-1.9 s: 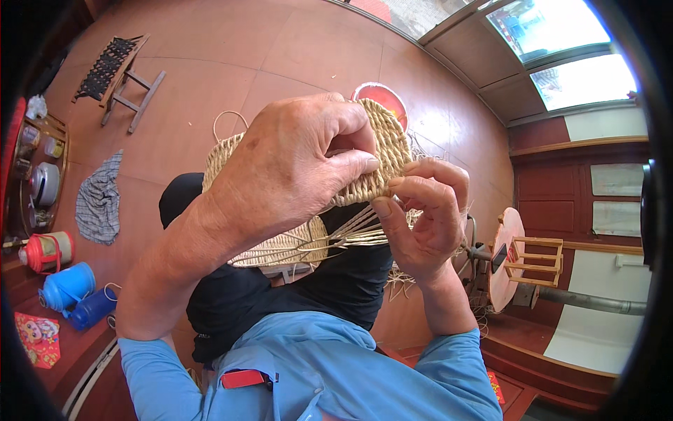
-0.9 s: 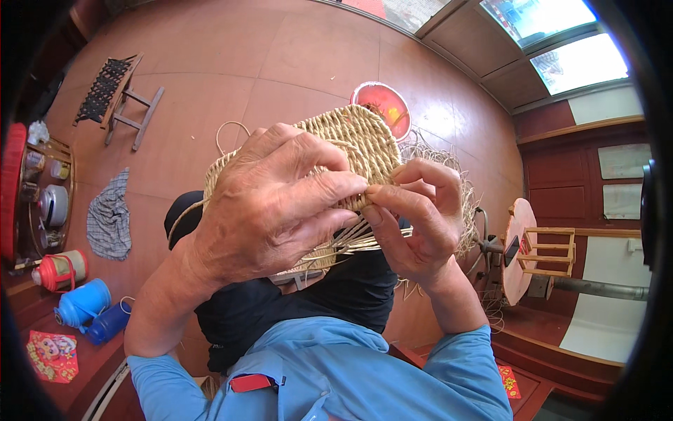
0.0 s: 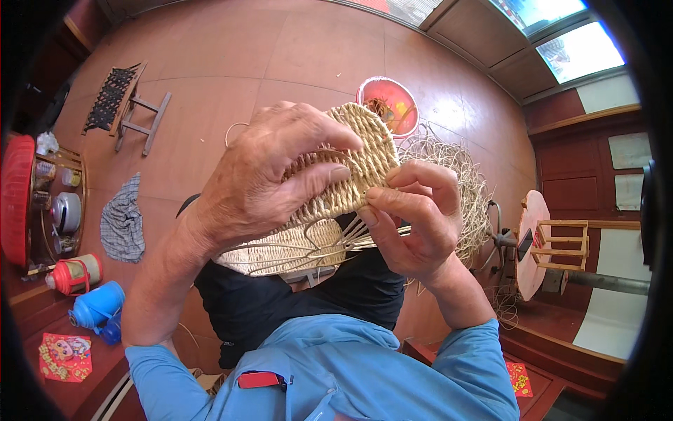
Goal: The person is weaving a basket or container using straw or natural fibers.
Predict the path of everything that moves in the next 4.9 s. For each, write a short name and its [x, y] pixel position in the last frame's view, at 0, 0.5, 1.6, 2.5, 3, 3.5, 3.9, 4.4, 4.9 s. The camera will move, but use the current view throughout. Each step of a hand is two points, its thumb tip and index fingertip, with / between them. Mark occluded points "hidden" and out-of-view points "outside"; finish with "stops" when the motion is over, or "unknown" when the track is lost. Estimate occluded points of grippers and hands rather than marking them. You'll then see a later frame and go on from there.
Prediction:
partly woven wire basket: [321, 200] [321, 199] [301, 190] [293, 207] [303, 212] [298, 201] [303, 200] [302, 199] [299, 186]
long straw cord: [326, 153] [360, 194] [288, 146] [336, 160] [332, 170] [321, 171] [313, 180] [305, 183] [304, 165]
left hand: [330, 171]/[342, 148] [340, 188]/[366, 179] [315, 215]/[342, 181] [360, 187]/[340, 180] [333, 193]/[315, 203] [317, 212]/[314, 211] [298, 216]/[309, 200] [313, 213]/[311, 211] [301, 179]/[298, 172]
right hand: [363, 206]/[370, 194] [362, 205]/[371, 197] [348, 156]/[354, 139] [342, 141]/[345, 126] [327, 139]/[333, 122] [347, 168]/[362, 142] [321, 256]/[319, 232] [306, 248]/[299, 196] [301, 213]/[301, 214]

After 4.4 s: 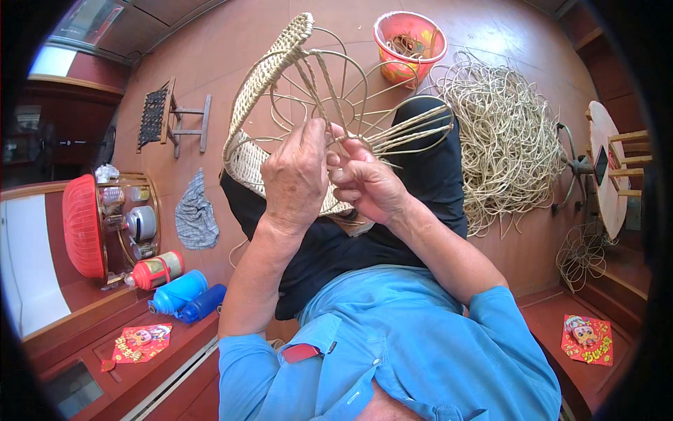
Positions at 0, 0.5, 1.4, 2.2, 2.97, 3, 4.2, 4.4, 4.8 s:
partly woven wire basket: [321, 126] [320, 118] [316, 128] [320, 128] [322, 117] [323, 117] [325, 121] [332, 114] [334, 116]
long straw cord: [319, 111] [317, 97] [351, 159] [359, 199] [269, 230] [269, 235] [279, 203] [230, 221] [171, 181]
left hand: [331, 135]/[329, 133] [317, 110]/[314, 105] [355, 177]/[358, 171] [355, 233]/[355, 223] [246, 286]/[244, 290] [240, 292]/[238, 296] [263, 240]/[266, 236] [187, 258]/[191, 253] [81, 236]/[87, 216]
right hand: [339, 177]/[325, 129] [331, 145]/[335, 148] [395, 159]/[378, 139] [348, 126]/[333, 119] [343, 119]/[335, 112] [343, 119]/[335, 111] [336, 116]/[341, 108] [338, 118]/[330, 111] [344, 123]/[332, 115]

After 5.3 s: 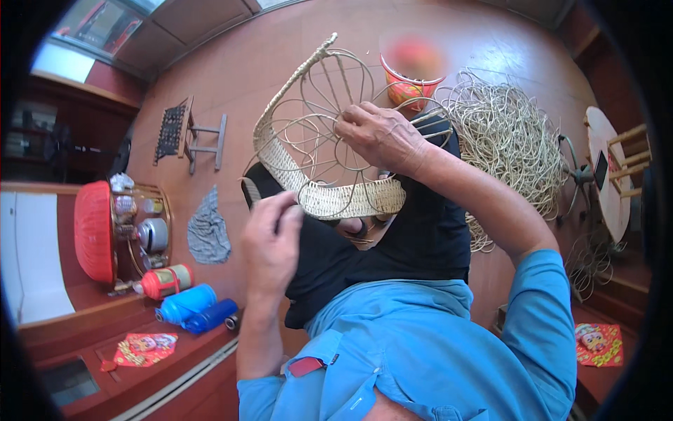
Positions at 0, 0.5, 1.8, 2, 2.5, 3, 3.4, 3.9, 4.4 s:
long straw cord: [300, 184] [304, 135] [272, 240] [258, 250] [303, 212] [275, 242] [287, 205] [297, 200] [305, 190]
left hand: [292, 211]/[290, 195] [353, 181]/[346, 162] [243, 304]/[240, 312] [223, 332]/[223, 340] [282, 241]/[273, 221] [241, 263]/[239, 253] [290, 244]/[291, 232] [352, 184]/[344, 165] [372, 164]/[362, 145]
right hand: [353, 139]/[344, 131] [356, 135]/[344, 127] [340, 143]/[344, 128] [339, 141]/[341, 123] [338, 138]/[344, 122] [339, 135]/[337, 125] [346, 140]/[345, 131] [350, 135]/[345, 131] [362, 134]/[343, 117]

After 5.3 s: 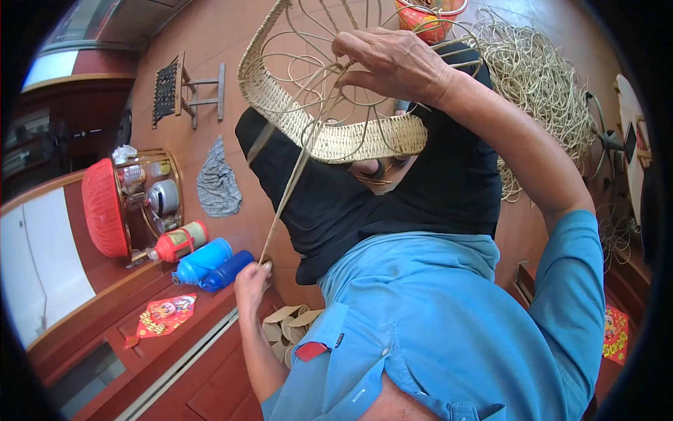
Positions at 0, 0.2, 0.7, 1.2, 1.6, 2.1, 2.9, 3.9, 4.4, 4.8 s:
long straw cord: [289, 189] [266, 196] [312, 164] [293, 194] [282, 121] [291, 119] [354, 99] [266, 201] [335, 163] [321, 158]
left hand: [267, 265]/[266, 279] [232, 303]/[231, 313] [280, 190]/[268, 169] [233, 193]/[228, 184] [338, 133]/[342, 119] [377, 109]/[357, 84] [363, 110]/[370, 134] [223, 274]/[211, 263] [324, 178]/[321, 165] [275, 110]/[273, 90]
right hand: [339, 78]/[347, 53] [335, 74]/[346, 51] [338, 60]/[343, 51] [347, 66]/[343, 59] [357, 68]/[347, 61] [357, 64]/[346, 55] [363, 69]/[349, 54] [341, 66]/[343, 54] [342, 58]/[342, 52] [346, 65]/[344, 60]

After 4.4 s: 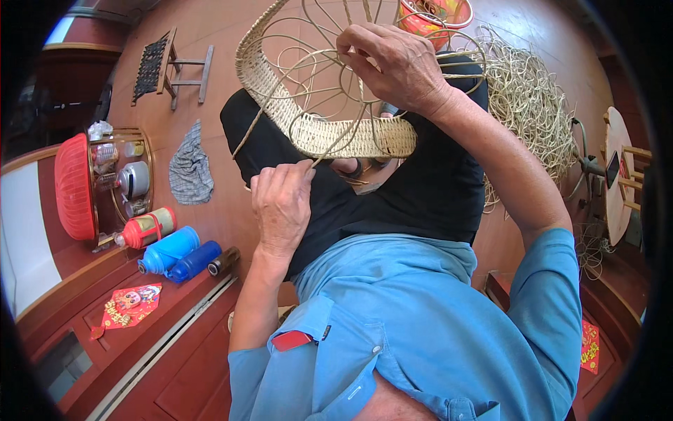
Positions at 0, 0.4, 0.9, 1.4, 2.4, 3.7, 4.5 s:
partly woven wire basket: [336, 72] [335, 72] [336, 74] [338, 72] [346, 58] [335, 64] [335, 65]
long straw cord: [321, 158] [310, 151] [280, 80] [300, 69] [287, 160] [300, 54] [302, 45]
left hand: [308, 172]/[307, 159] [270, 95]/[269, 75] [330, 79]/[307, 59] [359, 61]/[347, 48] [280, 180]/[273, 195] [284, 61]/[281, 54] [321, 50]/[323, 46]
right hand: [347, 52]/[349, 45] [350, 59]/[349, 54] [368, 65]/[351, 56] [373, 63]/[353, 54] [355, 77]/[347, 61] [344, 63]/[350, 54] [343, 60]/[352, 55]

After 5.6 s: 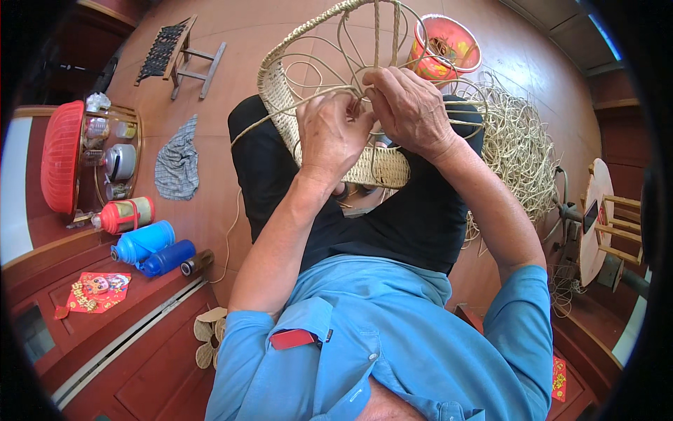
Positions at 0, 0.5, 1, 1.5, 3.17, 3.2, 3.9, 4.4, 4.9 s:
partly woven wire basket: [352, 95] [352, 90] [358, 85] [353, 84] [367, 98] stops
long straw cord: [310, 100] [318, 82] [323, 86] [305, 93] [330, 77] [330, 79] [330, 81] [335, 91] [323, 91]
left hand: [368, 106]/[356, 102] [358, 112]/[353, 109] [358, 111]/[349, 113] [362, 138]/[349, 137] [309, 123]/[312, 90] [308, 127]/[314, 95] [305, 91]/[299, 83] [363, 26]/[352, 18] [365, 114]/[346, 69]
right hand: [374, 92]/[372, 81] [383, 100]/[376, 81] [376, 106]/[361, 86] [368, 107]/[358, 97] [387, 75]/[393, 73] [388, 83]/[394, 82] [380, 91]/[383, 87] [377, 93]/[379, 91] [384, 97]/[380, 84]

